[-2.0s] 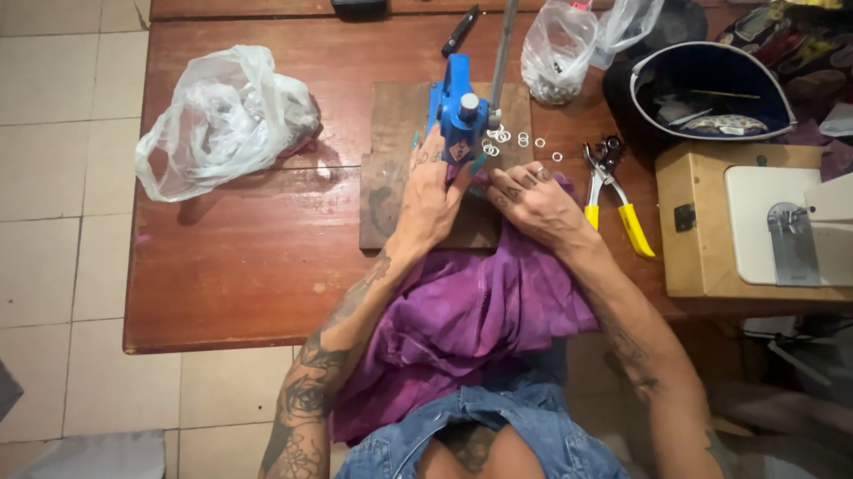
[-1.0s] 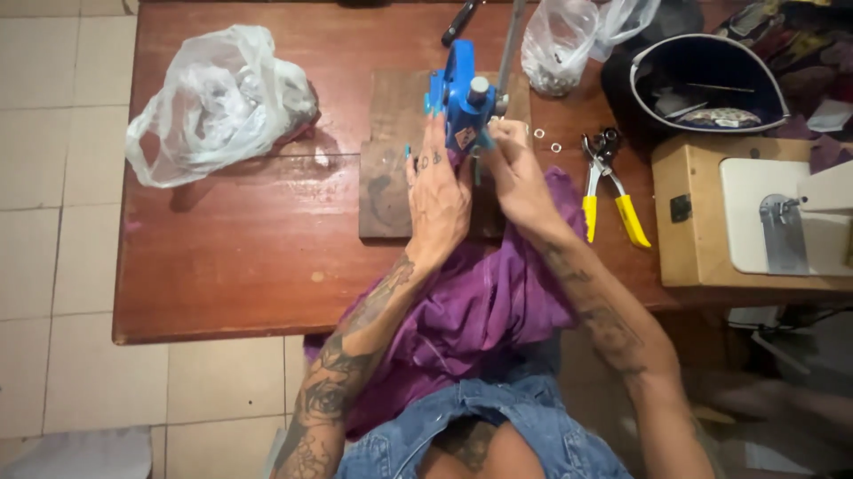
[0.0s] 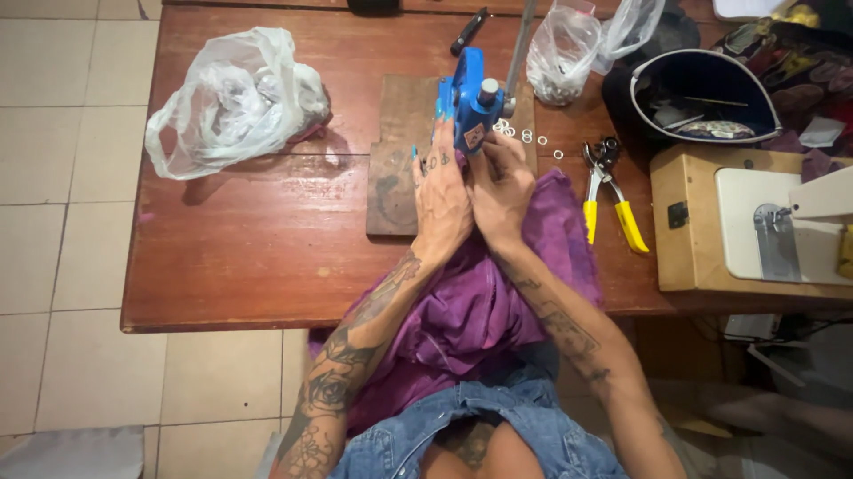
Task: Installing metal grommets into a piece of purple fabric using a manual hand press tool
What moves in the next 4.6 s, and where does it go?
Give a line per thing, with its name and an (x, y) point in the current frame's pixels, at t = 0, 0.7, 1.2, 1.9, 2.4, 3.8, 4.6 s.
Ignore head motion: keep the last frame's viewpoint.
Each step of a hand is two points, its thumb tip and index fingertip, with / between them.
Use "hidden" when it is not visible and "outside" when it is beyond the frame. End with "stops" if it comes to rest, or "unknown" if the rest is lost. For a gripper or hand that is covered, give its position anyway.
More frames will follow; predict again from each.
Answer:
purple fabric garment: (464, 313) (464, 308) (464, 309) (461, 311) (457, 312) (446, 313) (443, 315)
left hand: (471, 165)/(448, 119) (465, 162)/(451, 116) (477, 166)/(452, 121) (472, 175)/(453, 127) (434, 179)/(431, 124) (445, 147)/(439, 155) (441, 165)/(434, 146)
right hand: (474, 147)/(472, 148) (470, 159)/(471, 148) (476, 167)/(472, 154) (456, 162)/(465, 158) stops

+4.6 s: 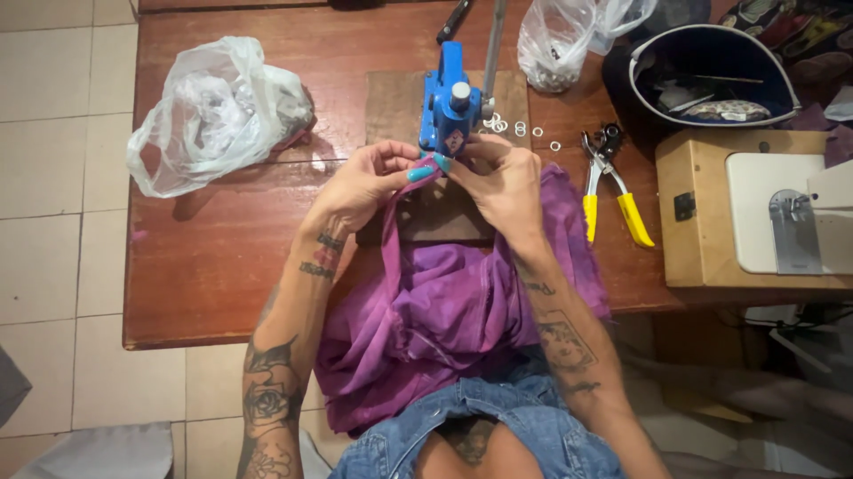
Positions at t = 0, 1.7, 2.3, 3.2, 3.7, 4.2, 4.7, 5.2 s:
purple fabric garment: (446, 314) (433, 310) (452, 296) (452, 296) (452, 296) (452, 296) (457, 305) (450, 309)
blue hand press with lever: (452, 106) (462, 202) (461, 178) (449, 120) (460, 104) (446, 116) (454, 122) (454, 122)
left hand: (425, 174)/(418, 153) (613, 26)/(595, 104) (530, 351)/(517, 353) (467, 350)/(461, 341) (494, 307)/(486, 307) outside (433, 220)/(414, 195) (406, 241)/(403, 228)
right hand: (435, 167)/(448, 151) (430, 171)/(459, 170) (490, 158)/(495, 124) (419, 68)/(439, 68) (427, 71)/(447, 66) (448, 88)/(456, 98) (494, 206)/(487, 146) (523, 222)/(519, 223)

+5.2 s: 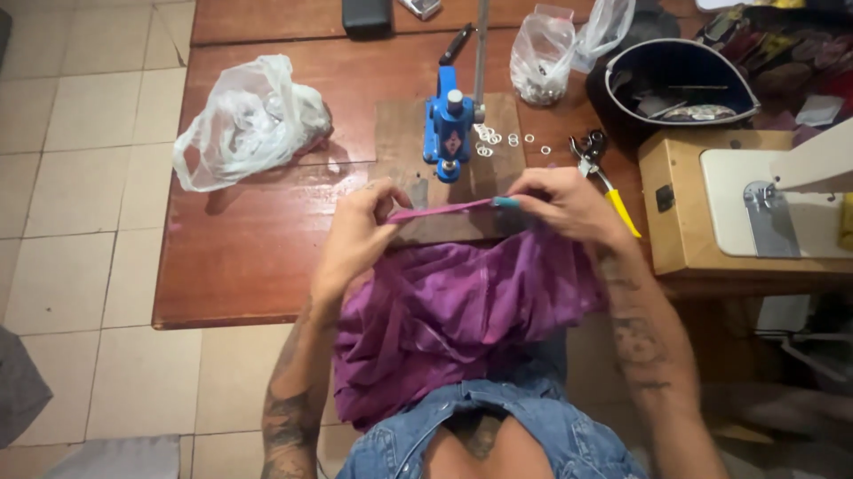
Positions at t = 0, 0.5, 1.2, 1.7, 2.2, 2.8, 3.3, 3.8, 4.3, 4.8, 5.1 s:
purple fabric garment: (453, 309) (460, 303) (456, 300) (465, 318) (476, 313) (484, 303) (482, 306) (481, 308) (477, 309) (472, 310) (470, 311)
small clear bag of grommets: (542, 63) (542, 63) (542, 63) (542, 63) (542, 63) (539, 81) (543, 79) (547, 68) stops
small metal grommet: hidden hidden hidden hidden hidden hidden hidden hidden (490, 98) (480, 124) (480, 122)
left hand: (408, 221)/(405, 208) (442, 211)/(428, 238) (425, 205)/(418, 217) (429, 252)/(426, 243) (429, 245)/(422, 245) stops
right hand: (511, 200)/(507, 202) (535, 188)/(540, 209) (522, 204)/(531, 220) (517, 235)/(514, 233) (564, 55)/(553, 48) (539, 89)/(531, 77) (575, 58)/(555, 53) (498, 118)/(497, 111) (494, 109)/(490, 91) (486, 127)/(481, 113) (488, 134)/(494, 117)

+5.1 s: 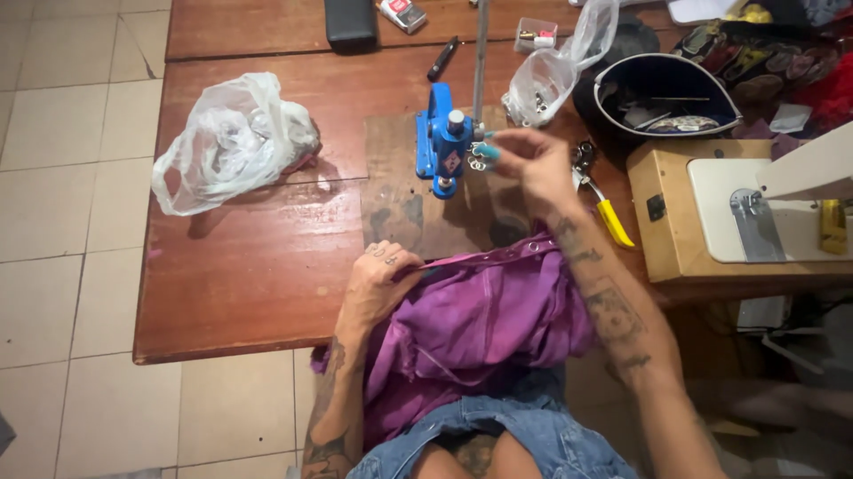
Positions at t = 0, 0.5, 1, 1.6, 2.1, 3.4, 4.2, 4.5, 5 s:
purple fabric garment: (467, 326) (463, 327) (464, 328) (462, 326) (455, 338) (469, 344) (446, 332) (441, 331) (438, 329)
small metal grommet: (477, 142) (442, 184) (443, 188) (449, 189) (449, 189) (449, 189) hidden hidden hidden
left hand: (425, 272)/(420, 267) (424, 272)/(419, 267) (427, 273)/(418, 269) (422, 264)/(419, 256) (404, 213)/(404, 206) (482, 260)/(474, 264) (427, 185)/(421, 193) (423, 181)/(419, 189) (412, 179)/(408, 189)
right hand: (485, 155)/(490, 137) (447, 189)/(454, 179) (455, 187)/(472, 160) (470, 232)/(470, 207) (504, 213)/(500, 209) (529, 285)/(511, 238) (466, 170)/(457, 182) (464, 171)/(468, 190) (455, 170)/(458, 188)

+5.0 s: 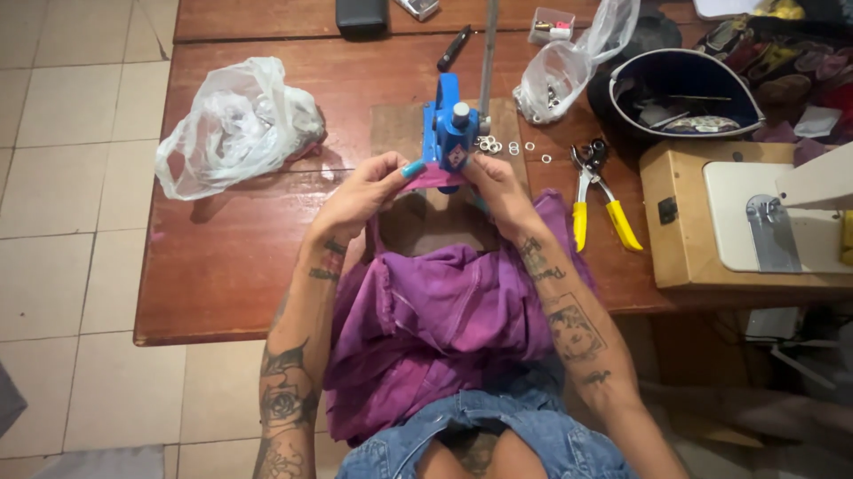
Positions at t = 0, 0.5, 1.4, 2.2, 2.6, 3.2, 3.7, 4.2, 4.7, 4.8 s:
purple fabric garment: (437, 323) (440, 322) (446, 322) (453, 320) (460, 315) (455, 315) (462, 307) (461, 306) (457, 315) (457, 314)
left hand: (417, 169)/(412, 179) (418, 172)/(415, 180) (421, 182)/(415, 139) (459, 181)/(446, 137) (468, 178)/(442, 132) (466, 172)/(444, 137) (466, 174)/(451, 141) stops
right hand: (461, 162)/(464, 181) (456, 162)/(459, 178) (454, 163)/(459, 178) (465, 169)/(467, 180) (463, 165)/(467, 175) (469, 166)/(468, 171) (550, 129)/(561, 131) (510, 145)/(533, 155) (483, 160)/(484, 160) (465, 170)/(466, 164)

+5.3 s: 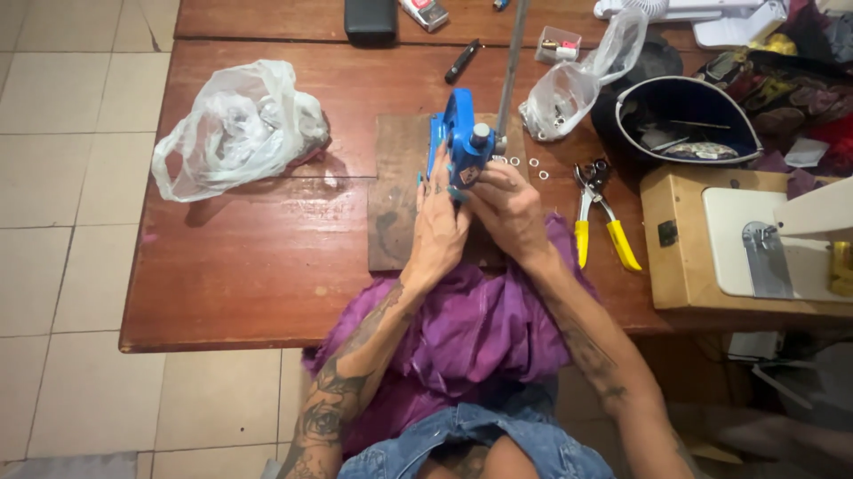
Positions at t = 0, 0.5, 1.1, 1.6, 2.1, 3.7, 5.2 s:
purple fabric garment: (456, 337) (457, 339) (449, 336) (445, 318) (447, 321) (450, 354) (439, 268)
blue hand press with lever: (464, 141) (464, 141) (464, 141) (464, 141) (464, 141) (515, 171) (475, 134)
left hand: (466, 206)/(450, 151) (470, 213)/(446, 148) (422, 198)/(426, 196) (441, 171)/(432, 195) (438, 169)/(434, 186) (628, 35)/(610, 75) (535, 368)/(558, 356)
right hand: (461, 192)/(467, 189) (455, 194)/(465, 191) (452, 196)/(469, 192) (455, 197)/(476, 196) (444, 192)/(469, 194) (457, 198)/(468, 194) (420, 98)/(439, 94)

